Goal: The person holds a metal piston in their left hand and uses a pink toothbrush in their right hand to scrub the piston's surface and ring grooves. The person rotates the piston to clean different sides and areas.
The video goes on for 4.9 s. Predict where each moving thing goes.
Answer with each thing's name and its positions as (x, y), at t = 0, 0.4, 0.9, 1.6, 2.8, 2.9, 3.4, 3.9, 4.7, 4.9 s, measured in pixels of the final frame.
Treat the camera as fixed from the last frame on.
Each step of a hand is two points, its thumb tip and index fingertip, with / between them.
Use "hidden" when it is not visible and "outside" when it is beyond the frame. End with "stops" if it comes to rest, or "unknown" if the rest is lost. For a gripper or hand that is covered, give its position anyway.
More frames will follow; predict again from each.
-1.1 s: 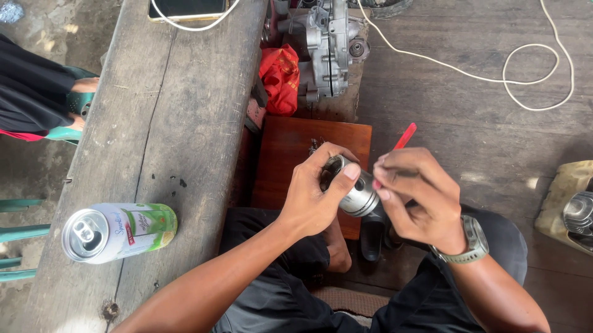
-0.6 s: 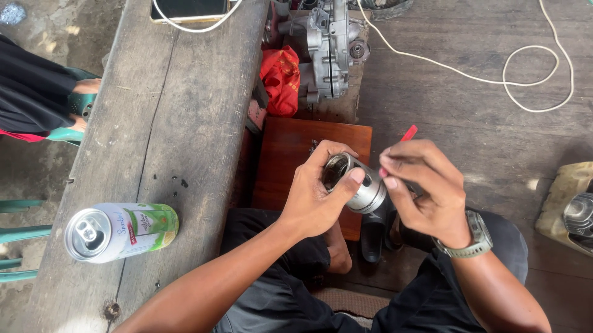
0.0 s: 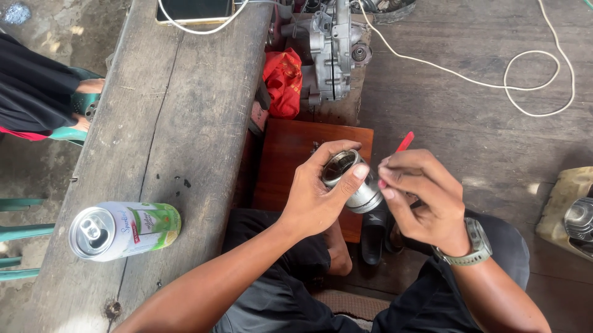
silver metal piston: (353, 182) (354, 182) (352, 180) (356, 180) (357, 166) (353, 164) (358, 162) (362, 156) stops
pink toothbrush: (396, 157) (397, 155) (395, 157) (390, 161) (407, 154) (401, 159) (406, 150) (401, 158) (404, 161) (406, 160)
left hand: (361, 169)/(360, 146) (360, 169)/(361, 146) (351, 157)/(356, 139) (347, 150)/(356, 144) (358, 170)/(352, 125) (355, 167)/(350, 125) (351, 159)/(355, 131) (359, 185)/(356, 132) (362, 180)/(357, 127) (361, 180)/(354, 124)
right hand: (386, 180)/(378, 170) (385, 181)/(378, 172) (382, 184)/(377, 174) (391, 165)/(384, 156) (402, 162)/(395, 155) (390, 184)/(383, 176) (400, 159)/(391, 151) (405, 156)/(399, 148) (407, 160)/(402, 149) (408, 159)/(404, 146)

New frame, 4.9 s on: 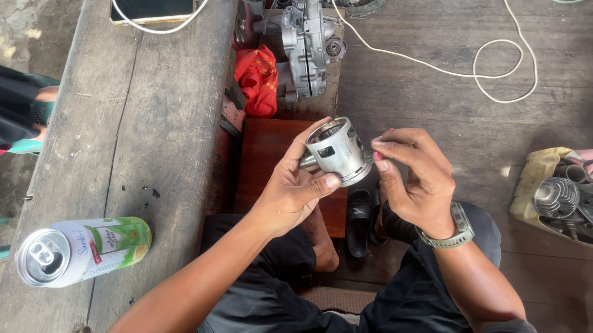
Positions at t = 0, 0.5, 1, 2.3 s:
silver metal piston: (338, 152) (338, 152) (338, 152) (322, 143)
left hand: (337, 178)/(327, 121) (338, 185)/(329, 126) (342, 185)/(329, 122) (323, 173)/(317, 119)

